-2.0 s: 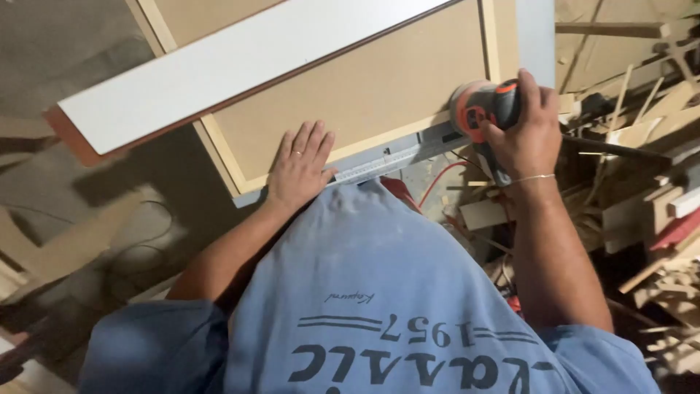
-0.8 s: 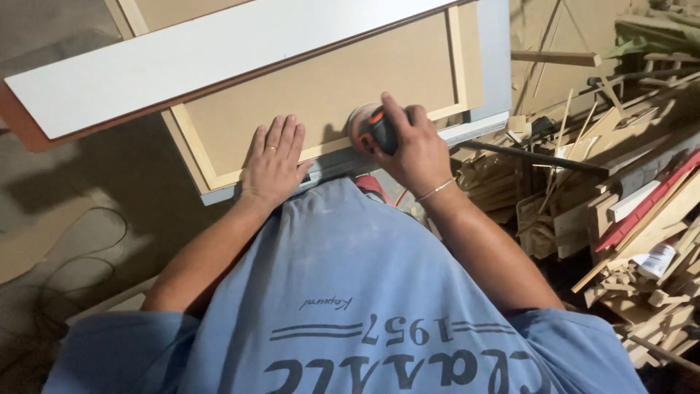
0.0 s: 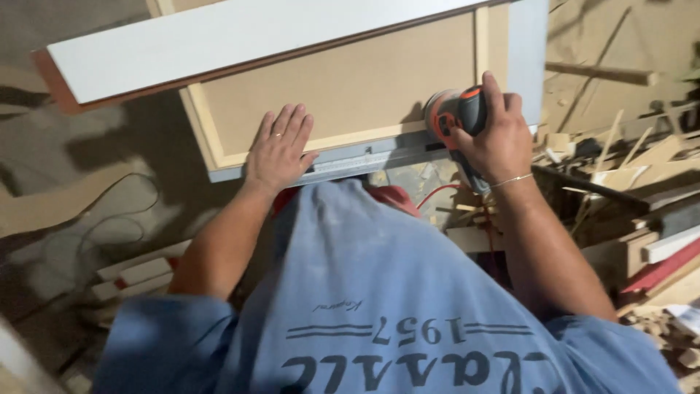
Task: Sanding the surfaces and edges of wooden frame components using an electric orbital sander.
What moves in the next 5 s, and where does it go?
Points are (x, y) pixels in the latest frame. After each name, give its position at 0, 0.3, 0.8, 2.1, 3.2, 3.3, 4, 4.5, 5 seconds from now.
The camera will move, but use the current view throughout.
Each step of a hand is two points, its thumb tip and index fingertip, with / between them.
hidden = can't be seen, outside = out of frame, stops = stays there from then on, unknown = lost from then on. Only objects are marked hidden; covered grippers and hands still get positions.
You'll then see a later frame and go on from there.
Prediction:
orange and gray orbital sander: (457, 117) (402, 127) (346, 140) (350, 137) (356, 139) (343, 142) (463, 126) (490, 116) (441, 122)
right hand: (454, 133)/(488, 75) (398, 145)/(426, 86) (348, 163)/(362, 104) (348, 159)/(368, 103) (348, 153)/(374, 105) (339, 162)/(358, 109) (465, 133)/(510, 88) (500, 123)/(544, 73) (441, 128)/(476, 77)

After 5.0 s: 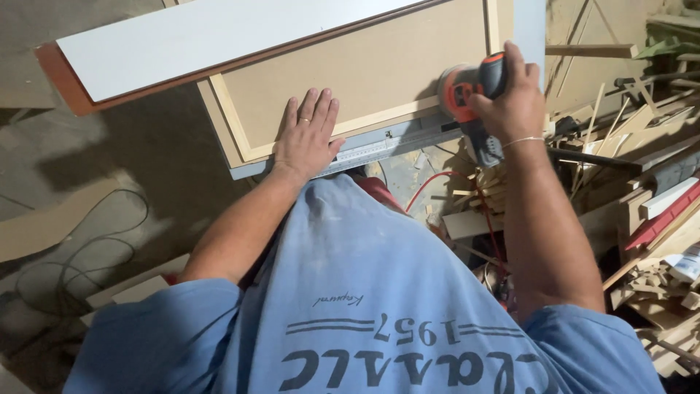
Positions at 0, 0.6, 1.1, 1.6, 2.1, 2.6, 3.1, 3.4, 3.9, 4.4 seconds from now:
orange and gray orbital sander: (472, 92) (399, 113) (422, 105) (502, 88) (480, 88) (405, 115) (438, 107) (490, 100) (506, 102) (499, 105)
right hand: (473, 99)/(507, 44) (394, 135)/(414, 77) (416, 124)/(440, 69) (508, 94)/(551, 43) (486, 100)/(521, 42) (403, 135)/(421, 79) (425, 124)/(462, 73) (487, 103)/(533, 57) (513, 110)/(550, 62) (505, 110)/(543, 61)

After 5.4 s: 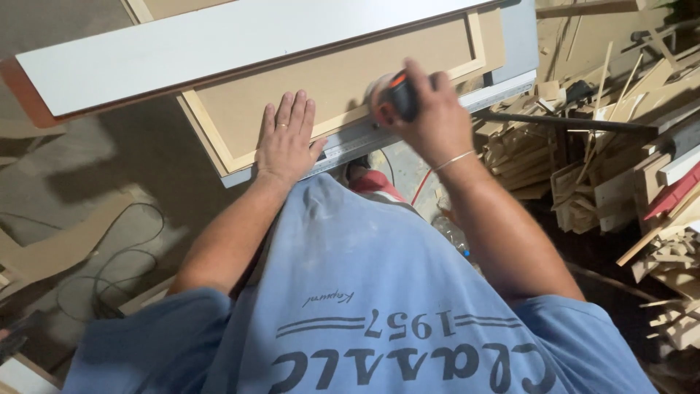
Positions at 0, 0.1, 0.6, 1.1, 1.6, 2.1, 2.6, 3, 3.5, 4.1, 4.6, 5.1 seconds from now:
orange and gray orbital sander: (393, 100) (416, 90) (477, 61) (459, 71) (374, 103) (359, 109) (464, 76) (494, 60) (424, 86) (350, 116) (419, 90) (492, 63)
left hand: (327, 141)/(311, 100) (327, 140)/(312, 99) (327, 141)/(315, 101) (328, 141)/(316, 101) (329, 145)/(313, 99) (326, 155)/(311, 100) (335, 153)/(314, 100) (334, 154)/(314, 101) (335, 153)/(314, 101) (329, 149)/(313, 101) (335, 153)/(312, 100) (334, 154)/(313, 102)
right hand: (388, 119)/(406, 64) (410, 108)/(437, 49) (480, 63)/(524, 6) (465, 80)/(497, 16) (377, 121)/(387, 63) (359, 128)/(370, 73) (464, 86)/(504, 27) (505, 67)/(541, 8) (426, 100)/(447, 43) (344, 132)/(349, 84) (414, 107)/(440, 47) (503, 66)/(542, 9)

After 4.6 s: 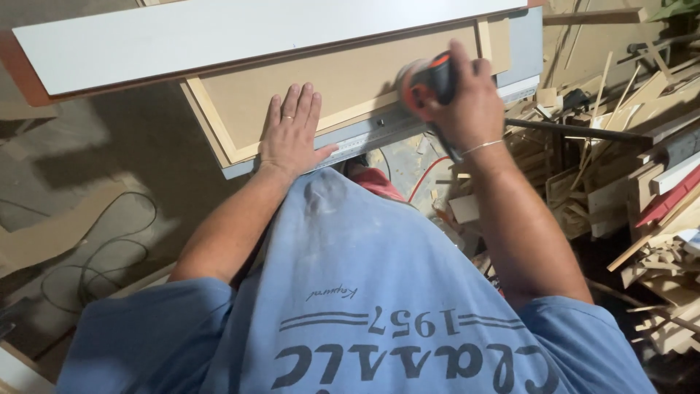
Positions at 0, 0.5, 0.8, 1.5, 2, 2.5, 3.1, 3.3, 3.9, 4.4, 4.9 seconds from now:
orange and gray orbital sander: (428, 86) (500, 64) (472, 75) (358, 112) (397, 96) (491, 69) (414, 95) (369, 108) (383, 110) (355, 128) (261, 146)
left hand: (338, 147)/(317, 93) (337, 148)/(318, 95) (338, 148)/(319, 94) (330, 142)/(318, 93) (339, 148)/(316, 92) (338, 148)/(317, 94) (336, 148)/(316, 93) (328, 150)/(316, 92) (220, 97)/(171, 94) (218, 97)/(183, 107) (191, 89)/(179, 100)
right hand: (422, 103)/(451, 45) (511, 68)/(552, 12) (475, 84)/(516, 27) (357, 130)/(365, 76) (388, 105)/(416, 57) (498, 77)/(542, 19) (408, 107)/(434, 53) (370, 131)/(378, 71) (386, 128)/(397, 67) (357, 146)/(358, 92) (268, 167)/(257, 115)

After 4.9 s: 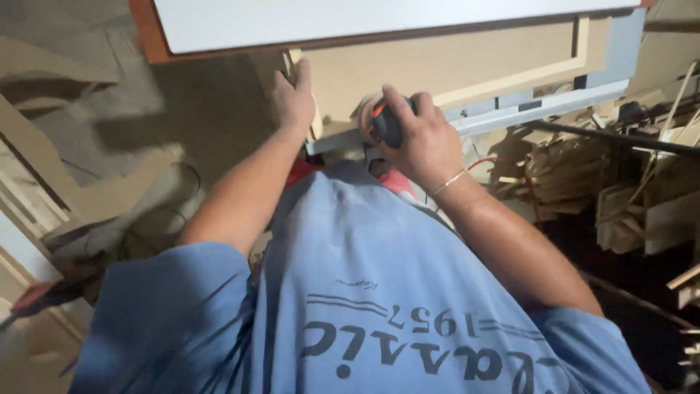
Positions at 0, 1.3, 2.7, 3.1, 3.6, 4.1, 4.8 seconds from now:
orange and gray orbital sander: (381, 121) (461, 106) (310, 139) (324, 139) (433, 112) (436, 108) (321, 141)
left hand: (302, 61)/(278, 73) (305, 65)/(279, 74) (309, 63)/(295, 67) (308, 62)/(296, 68) (312, 64)/(281, 65) (312, 65)/(282, 65) (313, 63)/(292, 71)
right hand: (380, 143)/(385, 90) (462, 119)/(501, 64) (316, 167)/(312, 110) (322, 176)/(328, 110) (431, 132)/(469, 72) (438, 127)/(472, 70) (330, 168)/(322, 117)

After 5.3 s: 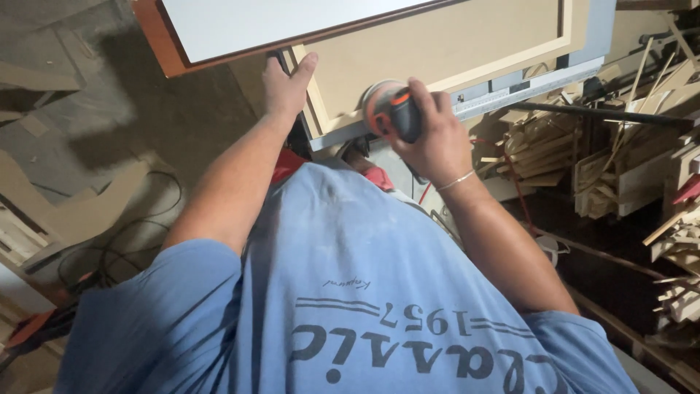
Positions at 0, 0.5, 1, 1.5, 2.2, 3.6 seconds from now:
orange and gray orbital sander: (393, 113) (466, 83) (530, 60) (548, 52) (443, 89) (508, 63)
left hand: (312, 55)/(274, 57) (313, 56)/(290, 68) (313, 57)/(292, 73) (310, 58)/(292, 74) (309, 55)/(290, 67) (365, 115)/(354, 111)
right hand: (389, 137)/(411, 82) (466, 100)/(502, 43) (540, 74)/(576, 16) (555, 65)/(592, 10) (440, 106)/(470, 48) (510, 76)/(545, 37)

